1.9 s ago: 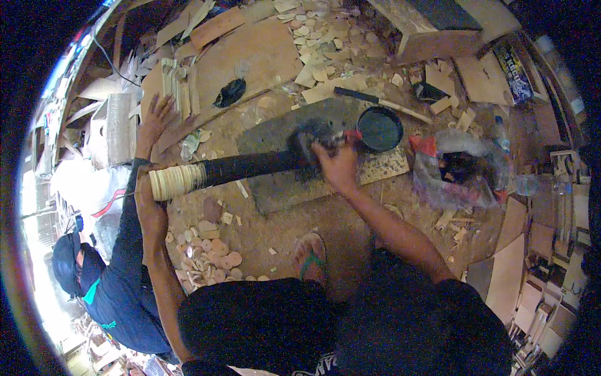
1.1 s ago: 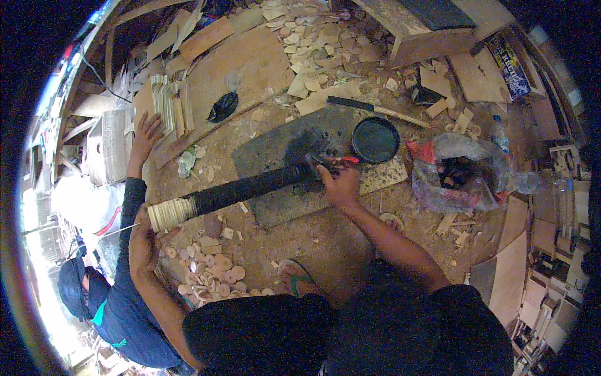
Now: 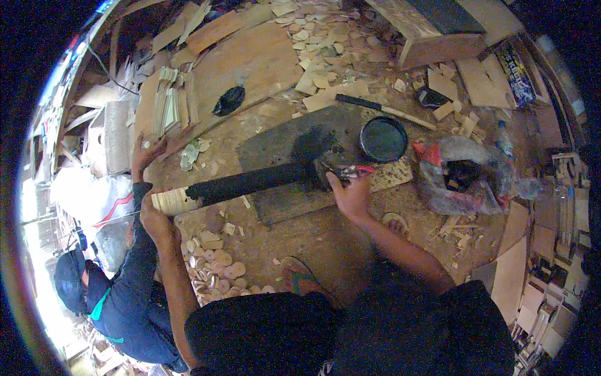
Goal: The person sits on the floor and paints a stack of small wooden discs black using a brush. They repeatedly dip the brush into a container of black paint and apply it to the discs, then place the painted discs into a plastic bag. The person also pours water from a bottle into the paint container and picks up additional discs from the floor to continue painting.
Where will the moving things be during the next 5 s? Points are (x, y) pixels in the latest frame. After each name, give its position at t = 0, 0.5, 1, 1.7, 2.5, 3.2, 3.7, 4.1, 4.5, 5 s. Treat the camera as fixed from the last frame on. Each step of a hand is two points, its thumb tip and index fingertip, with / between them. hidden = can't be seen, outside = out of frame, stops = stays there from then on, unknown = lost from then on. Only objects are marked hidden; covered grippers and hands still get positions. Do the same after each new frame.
red-handled paintbrush: (340, 172) (327, 146) (330, 150) (327, 150) (321, 139) (305, 157) (301, 187) (295, 157) (303, 180) (294, 148)
left hand: (149, 194)/(160, 188) (149, 193)/(157, 186) (154, 196)/(162, 191) (155, 196)/(161, 192) (154, 197)/(164, 189) (174, 184)/(170, 184) (174, 180)/(171, 185) (175, 179)/(171, 182) (172, 176)/(170, 181) (172, 173)/(169, 177)
right hand: (325, 164)/(335, 160) (321, 157)/(330, 154) (318, 154)/(328, 154) (319, 149)/(327, 148) (310, 146)/(319, 143) (291, 166)/(300, 167) (283, 173)/(293, 170) (282, 166)/(293, 164) (278, 177)/(291, 174) (279, 163)/(291, 164)

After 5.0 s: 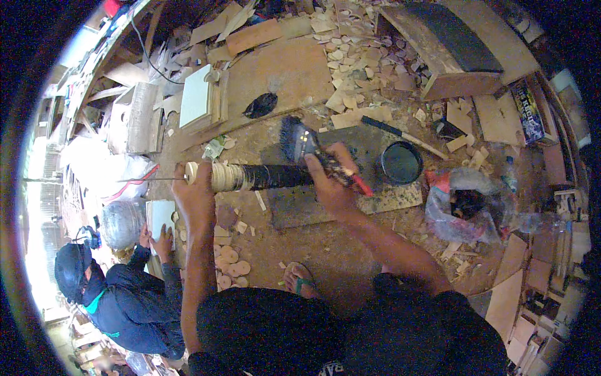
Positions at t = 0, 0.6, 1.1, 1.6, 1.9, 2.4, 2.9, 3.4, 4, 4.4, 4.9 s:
red-handled paintbrush: (324, 158) (318, 163) (319, 193) (308, 218) (309, 209) (311, 218) (327, 213) (325, 210) (340, 175) (342, 187) (344, 176)
left hand: (204, 160)/(198, 164) (209, 156)/(205, 158) (209, 156)/(204, 158) (208, 152)/(200, 152) (210, 152)/(204, 154) (210, 154)/(207, 157) (212, 164)/(208, 162) (221, 173)/(215, 163) (223, 180)/(218, 169) (209, 162)/(206, 163) (216, 176)/(212, 166)
right hand: (309, 169)/(319, 172) (303, 170)/(315, 170) (299, 179)/(309, 179) (298, 217)/(306, 209) (293, 207)/(302, 199) (300, 215)/(308, 211) (318, 212)/(326, 210) (312, 206)/(320, 194) (326, 182)/(334, 171) (327, 190)/(336, 187) (333, 183)/(340, 184)

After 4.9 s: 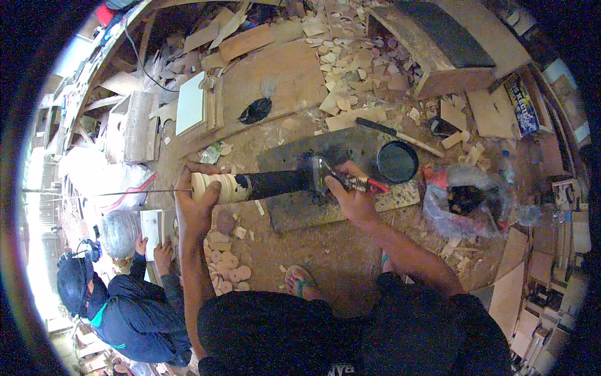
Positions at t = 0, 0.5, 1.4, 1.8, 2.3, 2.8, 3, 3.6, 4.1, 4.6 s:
stack of wooden discs on a metal rod: (257, 185) (256, 180) (257, 185) (260, 180) (262, 178) (239, 177) (257, 178) (256, 202) (254, 201) (259, 199)
red-handled paintbrush: (340, 178) (348, 186) (355, 179) (355, 188) (332, 183) (308, 175) (354, 183) (350, 207) (368, 216) (358, 204)
left hand: (213, 182)/(209, 173) (205, 171)/(200, 169) (193, 175)/(191, 165) (176, 172)/(192, 162) (186, 165)/(200, 169) (183, 166)/(201, 165) (180, 175)/(195, 174) (169, 182)/(186, 178) (173, 182)/(189, 183) (177, 182)/(193, 182)
right hand: (329, 185)/(336, 185) (336, 191)/(347, 193) (346, 177)/(354, 179) (344, 186)/(353, 185) (319, 187)/(325, 177) (301, 184)/(307, 176) (340, 180)/(345, 178) (338, 205)/(348, 200) (356, 214)/(359, 210) (346, 197)/(356, 196)

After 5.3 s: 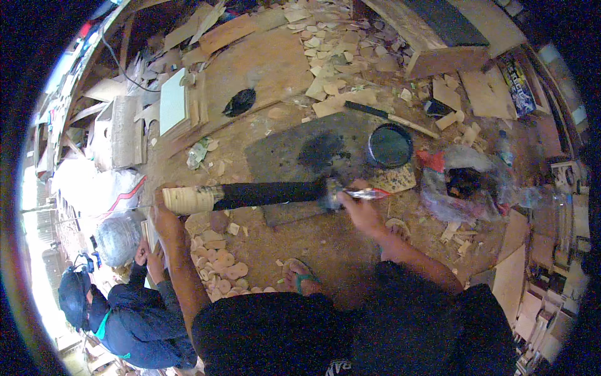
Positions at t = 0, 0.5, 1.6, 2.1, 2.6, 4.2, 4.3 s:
stack of wooden discs on a metal rod: (242, 196) (243, 188) (250, 202) (250, 196) (247, 198) (226, 177) (238, 176)
red-handled paintbrush: (349, 195) (341, 170) (346, 186) (346, 169) (345, 179) (297, 164) (305, 167)
left hand: (160, 190)/(173, 186) (164, 189)/(174, 183) (175, 218)/(185, 222) (167, 196)/(174, 198) (165, 199)/(171, 201) (176, 163)/(199, 163) (177, 162)/(199, 162)
right hand: (338, 181)/(348, 180) (333, 175)/(343, 169) (334, 188)/(339, 179) (335, 175)/(343, 165) (336, 184)/(343, 175) (290, 181)/(294, 164) (293, 180)/(298, 163)

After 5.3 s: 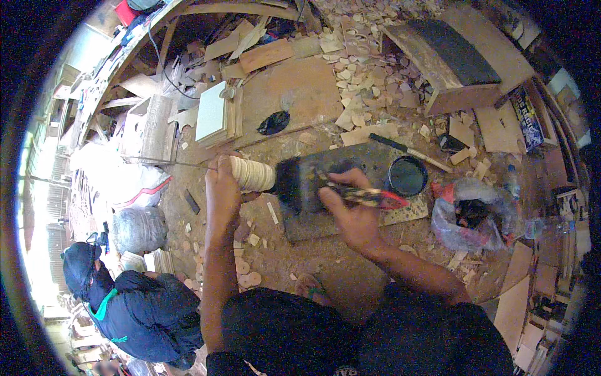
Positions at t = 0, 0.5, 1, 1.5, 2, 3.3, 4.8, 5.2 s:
stack of wooden discs on a metal rod: (271, 179) (283, 176) (281, 180) (282, 178) (291, 178) (286, 175) (293, 174) (295, 171)
red-handled paintbrush: (338, 190) (344, 166) (336, 211) (344, 210) (355, 194) (351, 195) (361, 215) (356, 208)
left hand: (227, 154)/(242, 160) (232, 155)/(245, 164) (227, 159)/(241, 169) (233, 157)/(243, 165) (244, 157)/(251, 156) (241, 159)/(239, 159) (260, 158)/(259, 155) (259, 148)/(262, 157)
right hand: (327, 179)/(336, 171) (338, 167)/(349, 160) (326, 214)/(333, 203) (331, 202)/(338, 192) (347, 200)/(354, 189) (337, 204)/(345, 191) (354, 208)/(363, 194) (349, 216)/(357, 199)

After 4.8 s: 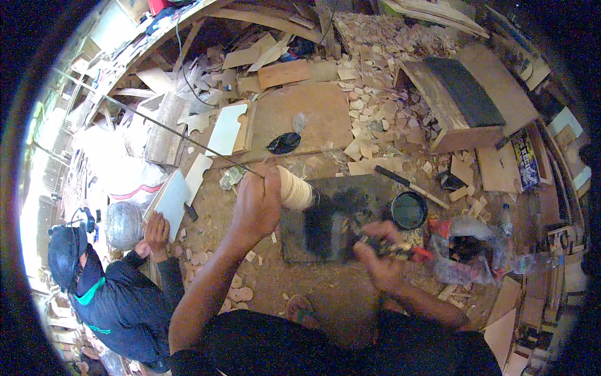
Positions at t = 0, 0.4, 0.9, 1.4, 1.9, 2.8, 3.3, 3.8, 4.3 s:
stack of wooden discs on a metal rod: (306, 197) (307, 194) (307, 195) (308, 200) (304, 193) (307, 191) (308, 191) (321, 187) (315, 186)
red-handled paintbrush: (366, 243) (362, 237) (377, 211) (383, 210) (353, 242) (351, 241) (374, 199) (373, 192) (367, 237)
left hand: (277, 177)/(274, 174) (277, 168)/(277, 177) (274, 168)/(279, 179) (282, 162)/(290, 174) (274, 159)/(277, 170) (272, 161)/(276, 174) (278, 151)/(289, 161) (295, 143)/(303, 154) (292, 145)/(297, 154)
right hand: (360, 236)/(370, 225) (354, 244)/(364, 229) (365, 224)/(377, 212) (371, 219)/(383, 207) (344, 240)/(353, 228) (347, 234)/(357, 222) (360, 211)/(374, 201) (371, 204)/(382, 194) (363, 229)/(371, 221)

